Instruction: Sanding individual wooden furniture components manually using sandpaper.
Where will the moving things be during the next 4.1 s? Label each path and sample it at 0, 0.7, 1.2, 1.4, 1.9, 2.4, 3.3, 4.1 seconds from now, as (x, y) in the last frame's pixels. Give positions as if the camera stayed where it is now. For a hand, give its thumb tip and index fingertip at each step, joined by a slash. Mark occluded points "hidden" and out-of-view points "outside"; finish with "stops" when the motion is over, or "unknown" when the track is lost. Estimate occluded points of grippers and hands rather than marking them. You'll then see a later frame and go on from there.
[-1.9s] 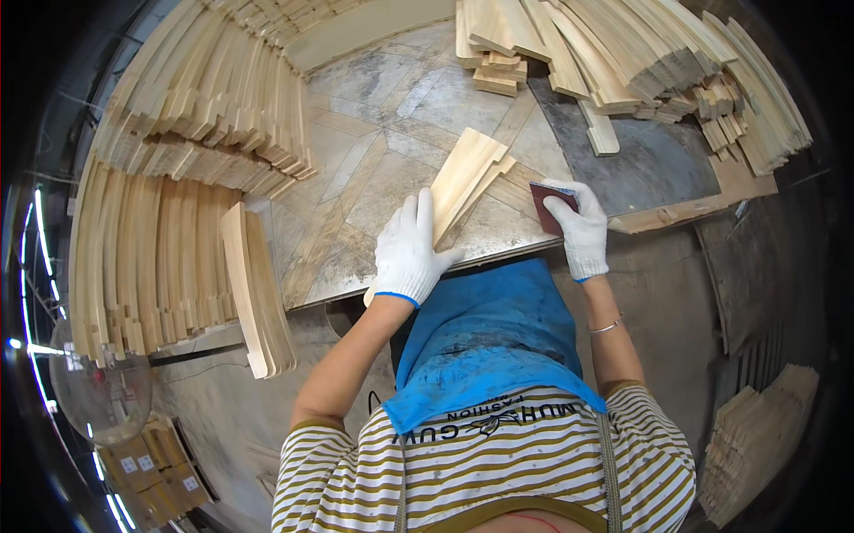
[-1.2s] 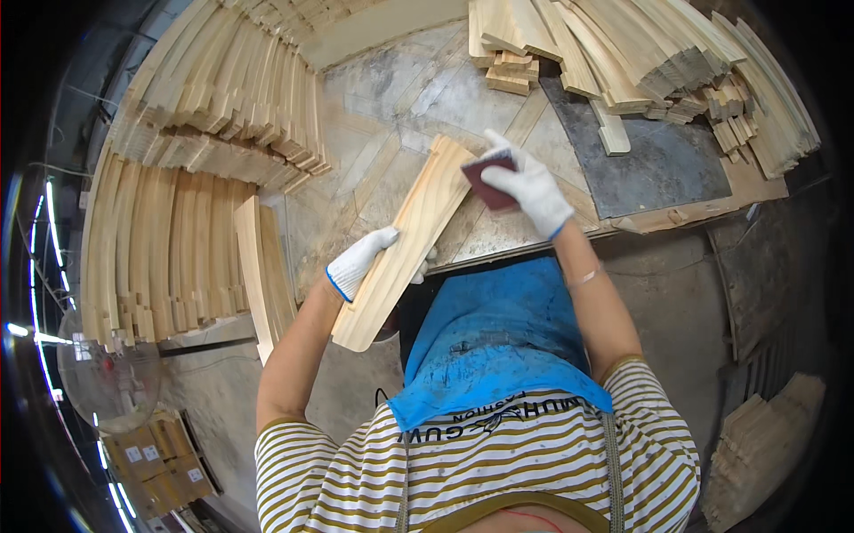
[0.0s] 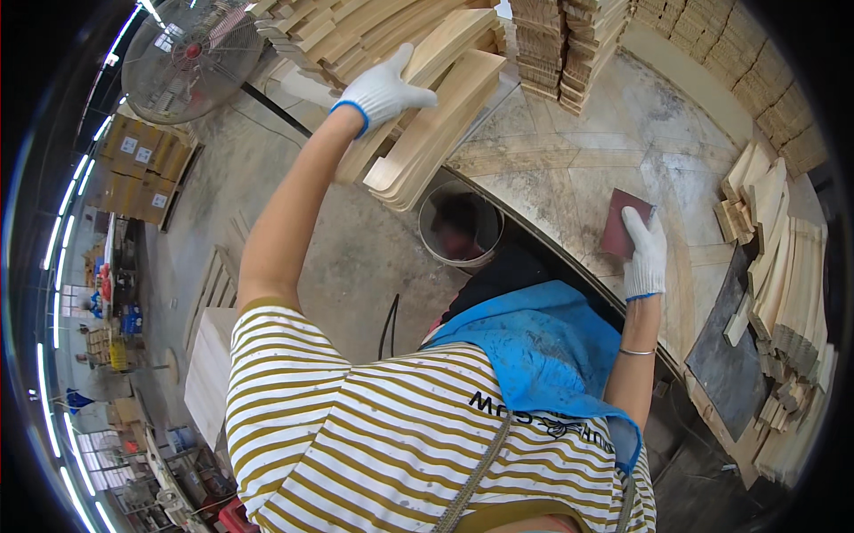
dark red sandpaper: (623, 223) (532, 214) (521, 210) (517, 209) (725, 273) (747, 215) (752, 232) (699, 283)
bundle of curved wooden slats: (411, 91) (430, 117) (434, 112) (433, 104) (444, 96) stops
bundle of curved wooden slats: hidden hidden hidden hidden (758, 183) (753, 177) (691, 162) (657, 206)
left hand: (429, 98)/(406, 46) (463, 114)/(431, 63) (452, 114)/(432, 66) (450, 110)/(429, 57) (661, 166)/(645, 135) (743, 175)/(723, 176) (608, 157)/(600, 131) (610, 216)/(645, 174)
right hand: (629, 208)/(630, 197) (523, 199)/(532, 188) (406, 197)/(415, 195) (509, 198)/(524, 184) (737, 265)/(736, 260) (751, 206)/(749, 210) (765, 222)/(760, 219) (713, 275)/(711, 268)

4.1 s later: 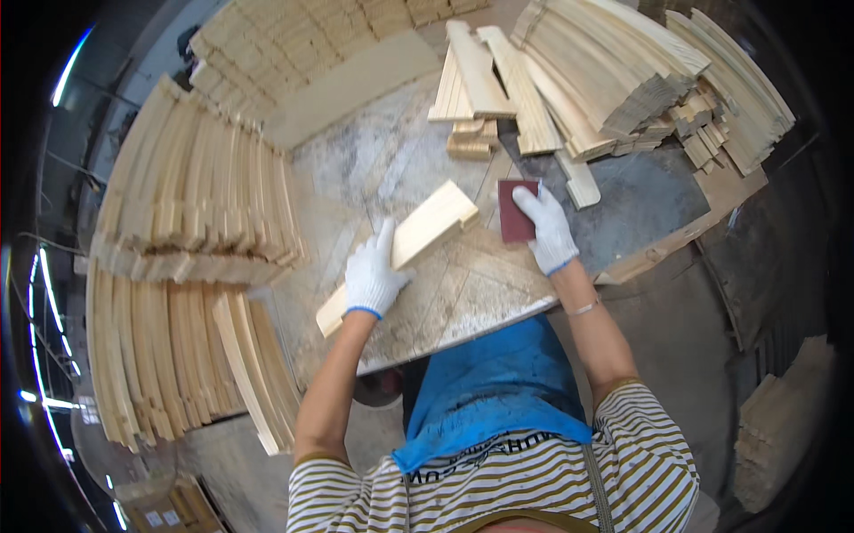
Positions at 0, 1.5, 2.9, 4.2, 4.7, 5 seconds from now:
dark red sandpaper: (516, 211) (469, 227) (479, 203) (473, 184) (535, 238) (517, 213)
bundle of curved wooden slats: (400, 251) (413, 284) stops
notched pale wooden slat: (478, 69) (398, 119) (421, 260) (424, 261) (423, 266) (418, 293)
left hand: (410, 276)/(387, 220) (419, 182)/(416, 172) (437, 283)/(414, 227) (436, 285)/(413, 231) (427, 294)/(400, 236) (407, 340)/(394, 296)
right hand: (515, 191)/(511, 185) (459, 216)/(457, 198) (459, 188)/(469, 187) (464, 179)/(473, 182) (527, 209)/(517, 200) (500, 197)/(491, 182)

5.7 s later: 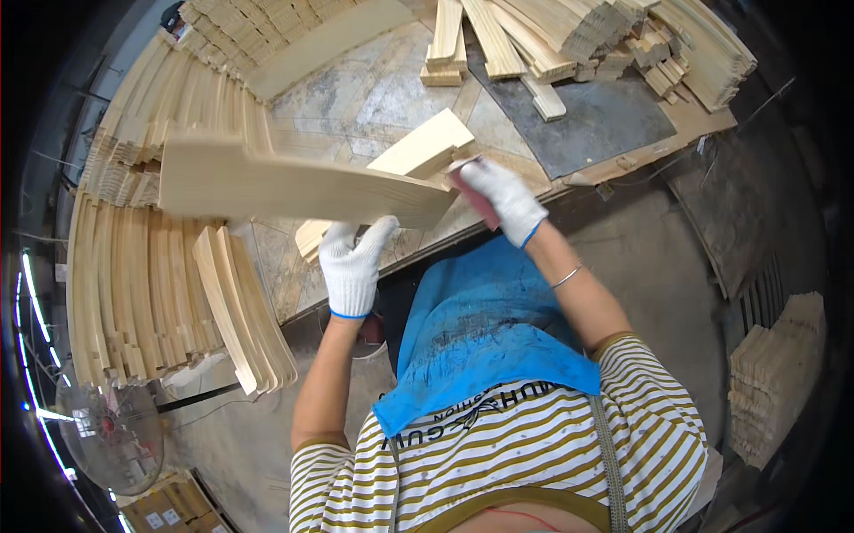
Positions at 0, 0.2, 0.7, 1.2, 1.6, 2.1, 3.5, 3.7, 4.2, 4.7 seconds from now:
dark red sandpaper: (474, 195) (483, 183) (465, 236) (470, 240) (432, 185) (433, 288) (546, 137) (518, 120) (501, 143) (500, 125)
notched pale wooden slat: (307, 187) (369, 176) (353, 211) (347, 163) (420, 178) (429, 213) (396, 164) (396, 165) (403, 171) (431, 186)
left hand: (388, 222)/(382, 210) (404, 224)/(399, 214) (415, 226)/(402, 220) (413, 219)/(401, 204) (411, 209)/(410, 186) (417, 230)/(436, 227) (382, 192)/(376, 156) (372, 185)/(367, 157) (395, 208)/(384, 161) (401, 241)/(389, 192)
right hand: (464, 167)/(454, 169) (472, 163)/(482, 158) (455, 214)/(465, 206) (460, 220)/(468, 215) (420, 179)/(423, 168) (417, 264)/(416, 251) (541, 114)/(540, 122) (516, 97)/(511, 101) (503, 126)/(508, 132) (488, 106)/(499, 111)

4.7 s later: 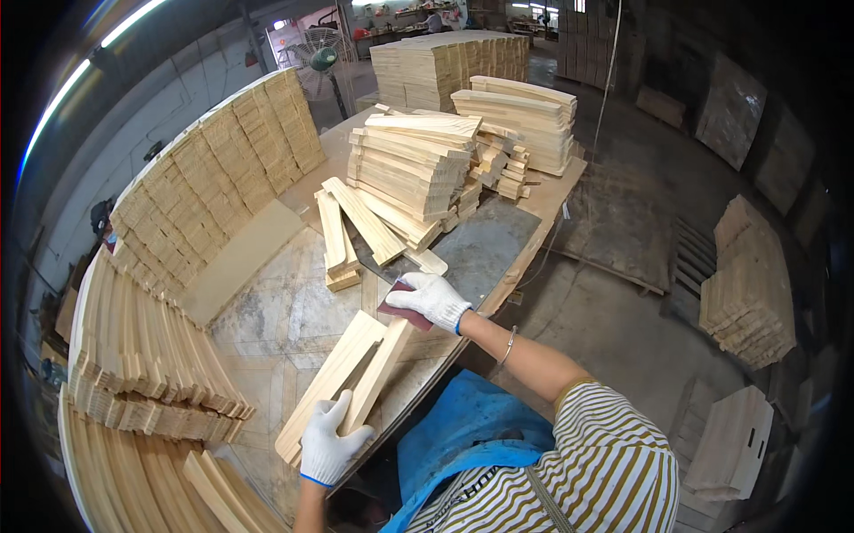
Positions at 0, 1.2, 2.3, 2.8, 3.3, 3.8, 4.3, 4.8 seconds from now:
dark red sandpaper: (404, 306) (409, 343) (387, 335) (392, 322) (377, 345) (382, 370) (414, 314) (419, 311)
notched pale wooden slat: (372, 380) (372, 435) (380, 431) (385, 430) (383, 435) (381, 434) (259, 373) (257, 361)
left hand: (368, 432)/(342, 397) (359, 436)/(386, 427) (364, 436)/(394, 427) (369, 433)/(403, 421) (365, 438)/(395, 424) (365, 435)/(389, 422) (250, 365)/(246, 352) (314, 350)/(280, 324)
right hand: (389, 296)/(399, 295) (398, 329)/(405, 324) (373, 322)/(383, 315) (378, 306)/(388, 299) (365, 335)/(371, 324) (367, 361)/(371, 352) (399, 296)/(402, 298) (407, 291)/(408, 297)

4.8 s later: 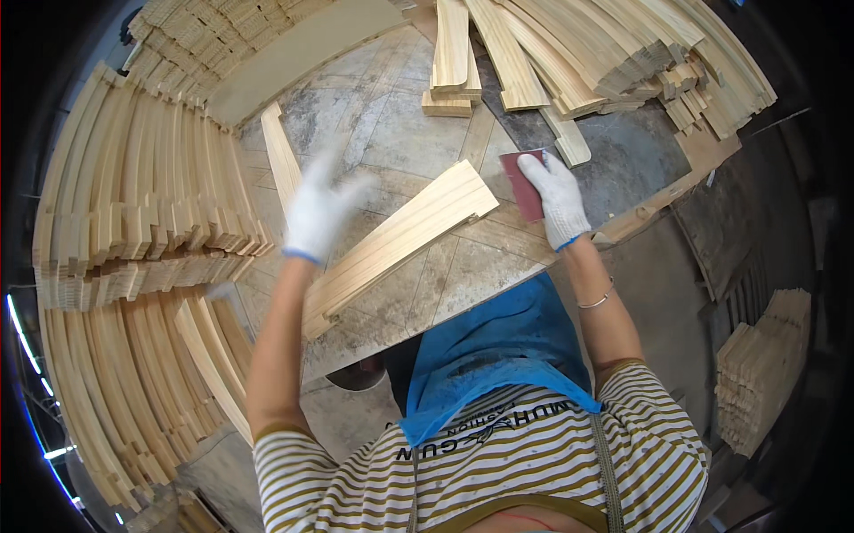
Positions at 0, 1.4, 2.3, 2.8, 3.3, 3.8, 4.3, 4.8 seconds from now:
dark red sandpaper: (526, 184) (490, 201) (458, 208) (468, 198) (483, 251) (473, 274) (462, 266) (472, 298)
notched pale wooden slat: (394, 236) (395, 235) (385, 246) (366, 296) (418, 390) (401, 392) (394, 386) (308, 287)
left hand: (372, 184)/(333, 136) (420, 264)/(392, 200) (420, 274)/(376, 224) (332, 284)/(360, 266) (437, 337)/(445, 311) (443, 345)/(442, 308) (442, 337)/(439, 301) (422, 301)/(410, 283)
right hand: (524, 156)/(519, 160) (486, 172)/(487, 177) (446, 201)/(456, 186) (452, 178)/(442, 179) (475, 233)/(486, 221) (470, 255)/(477, 245) (455, 253)/(464, 247) (456, 280)/(457, 259)

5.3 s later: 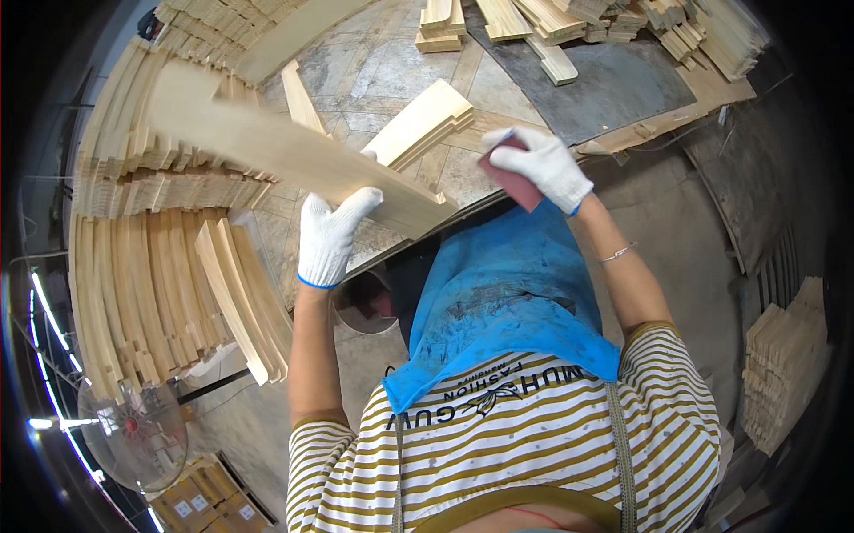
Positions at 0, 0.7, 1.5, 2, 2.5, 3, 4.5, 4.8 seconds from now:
dark red sandpaper: (511, 173) (466, 141) (485, 93) (532, 88) (492, 113) (509, 91) (507, 140) (490, 180)
notched pale wooden slat: (300, 157) (410, 206) (396, 156) (392, 149) (399, 151) (406, 176) (433, 279) (433, 276)
left hand: (376, 191)/(370, 164) (393, 213)/(397, 191) (404, 184)/(374, 145) (379, 171)/(371, 135) (399, 183)/(372, 140) (385, 230)/(377, 204) (418, 242)/(469, 242) (419, 240)/(471, 241)
right hand: (495, 157)/(487, 150) (455, 125)/(459, 115) (471, 74)/(486, 78) (525, 65)/(521, 71) (481, 89)/(497, 92) (497, 78)/(507, 70) (495, 115)/(504, 115) (486, 158)/(498, 154)

